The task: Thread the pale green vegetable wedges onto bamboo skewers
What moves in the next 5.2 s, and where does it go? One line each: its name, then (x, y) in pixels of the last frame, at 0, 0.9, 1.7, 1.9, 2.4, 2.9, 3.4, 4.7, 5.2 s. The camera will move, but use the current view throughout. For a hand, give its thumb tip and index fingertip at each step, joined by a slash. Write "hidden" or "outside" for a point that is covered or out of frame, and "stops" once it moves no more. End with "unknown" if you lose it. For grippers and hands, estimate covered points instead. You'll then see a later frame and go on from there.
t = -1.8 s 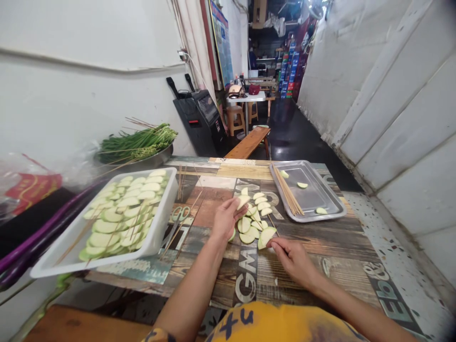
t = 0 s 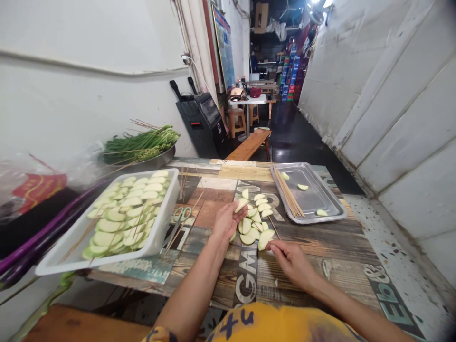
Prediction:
bamboo skewer: (270, 244) (270, 243) (271, 244) (271, 243) (273, 238) (279, 231) (280, 231) (272, 244) (272, 244)
large pale green wedge: (265, 238) (266, 236) (267, 237) (267, 236) (269, 232) (277, 222) (277, 223) (267, 237) (267, 237)
pale green wedge: (241, 204) (244, 205) (246, 206) (246, 206) (258, 213) (271, 212) (272, 214) (261, 227) (261, 227)
pale green wedge: hidden hidden hidden hidden hidden hidden (250, 209) (239, 200) (240, 200)
left hand: (239, 202)/(239, 202) (241, 203)/(241, 202) (242, 204)/(241, 204) (243, 204)/(242, 204) (257, 211)/(255, 213) (257, 216)/(253, 208) (256, 214)/(254, 214) (236, 199)/(236, 200) (237, 200)/(236, 200)
right hand: (271, 246)/(266, 255) (272, 243)/(266, 252) (272, 245)/(267, 254) (272, 245)/(267, 254) (272, 239)/(268, 247) (280, 232)/(274, 237) (280, 232)/(275, 237) (274, 245)/(268, 254) (273, 245)/(269, 255)

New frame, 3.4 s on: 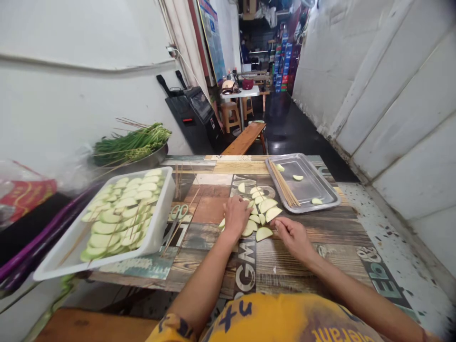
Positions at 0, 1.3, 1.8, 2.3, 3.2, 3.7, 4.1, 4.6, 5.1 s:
bamboo skewer: (276, 221) (268, 233) stops
large pale green wedge: (273, 214) (264, 227) stops
pale green wedge: (267, 205) (257, 218) stops
pale green wedge: (247, 202) (234, 193) (236, 194) (235, 194) (237, 195) (237, 197) (238, 197) (241, 199) (243, 200)
left hand: (252, 207)/(251, 206) (232, 193)/(232, 194) (233, 194)/(232, 194) (232, 194)/(232, 194) (235, 194)/(232, 195) (236, 193)/(234, 197) (236, 194)/(237, 195) (238, 196)/(240, 197) (241, 197)/(242, 198)
right hand: (276, 222)/(271, 227) (270, 235)/(265, 243) (270, 235)/(266, 245) (270, 236)/(266, 244) stops

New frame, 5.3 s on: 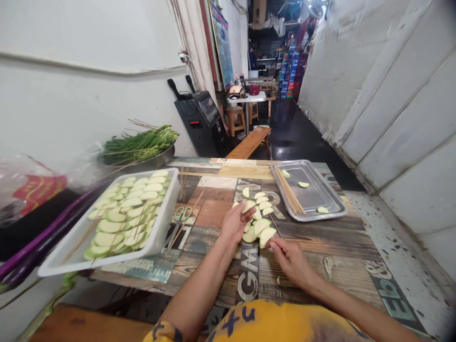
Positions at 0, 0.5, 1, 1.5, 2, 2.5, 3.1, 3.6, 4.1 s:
bamboo skewer: (271, 243) (268, 242) (270, 244) (270, 243) (270, 240) (273, 236) (286, 224) stops
large pale green wedge: (267, 236) (265, 235) (266, 237) (266, 236) (267, 234) (269, 229) (284, 216) stops
pale green wedge: (261, 226) (260, 225) (261, 226) (260, 227) (260, 223) (263, 220) (280, 206) stops
pale green wedge: (249, 205) (246, 206) (248, 206) (242, 203) (250, 207) (259, 211) (275, 198) stops
left hand: (246, 202)/(248, 204) (244, 201)/(246, 202) (246, 201)/(247, 203) (239, 200)/(240, 201) (246, 202)/(247, 203) (258, 206)/(258, 208) (261, 228)/(261, 216) (264, 231)/(257, 224) (259, 220)/(261, 220)
right hand: (271, 244)/(268, 253) (271, 244)/(266, 252) (270, 246)/(266, 255) (270, 243)/(266, 253) (271, 241)/(269, 251) (273, 238)/(270, 247) (287, 224)/(282, 230) stops

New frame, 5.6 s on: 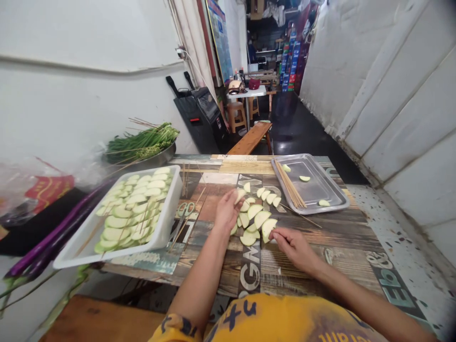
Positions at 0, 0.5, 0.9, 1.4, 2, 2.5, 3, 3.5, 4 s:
pale green wedge: (240, 194) (239, 194) (240, 195) (240, 195) (239, 195) (240, 195) (247, 196) stops
left hand: (237, 192)/(237, 190) (236, 194)/(236, 191) (237, 194)/(237, 191) (236, 194)/(236, 191) (236, 194)/(236, 190) (237, 193)/(238, 191) (244, 194)/(243, 193) (242, 192)/(244, 194) (246, 194)/(247, 195)

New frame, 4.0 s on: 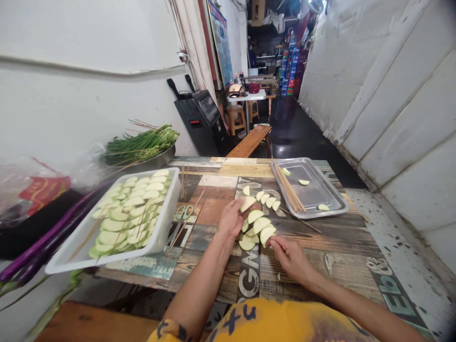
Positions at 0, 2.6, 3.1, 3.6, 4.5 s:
large pale green wedge: (267, 234) (154, 192) (157, 191) stops
pale green wedge: (261, 224) (137, 191) (142, 194) (147, 197) hidden
pale green wedge: (254, 216) (135, 186) (141, 188) (147, 190) hidden
pale green wedge: (248, 202) (154, 175) (160, 173) stops
right hand: (272, 242)/(267, 250) (153, 192)/(157, 195) (150, 193)/(157, 194) (229, 188)/(231, 188) (300, 198)/(301, 199)

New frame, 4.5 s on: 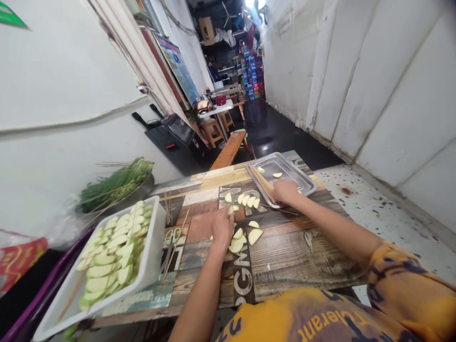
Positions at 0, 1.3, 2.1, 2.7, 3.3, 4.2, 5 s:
left hand: (234, 213)/(232, 206) (223, 206)/(223, 206) (227, 208)/(228, 205) (228, 208)/(229, 206) (231, 207)/(231, 207) (231, 206)/(233, 206) (234, 209)/(233, 210)
right hand: (274, 190)/(276, 190) (260, 237)/(252, 232) (260, 235)/(253, 229) (260, 234)/(253, 229) (260, 234)/(253, 230) (256, 234)/(252, 238) (257, 234)/(252, 238)

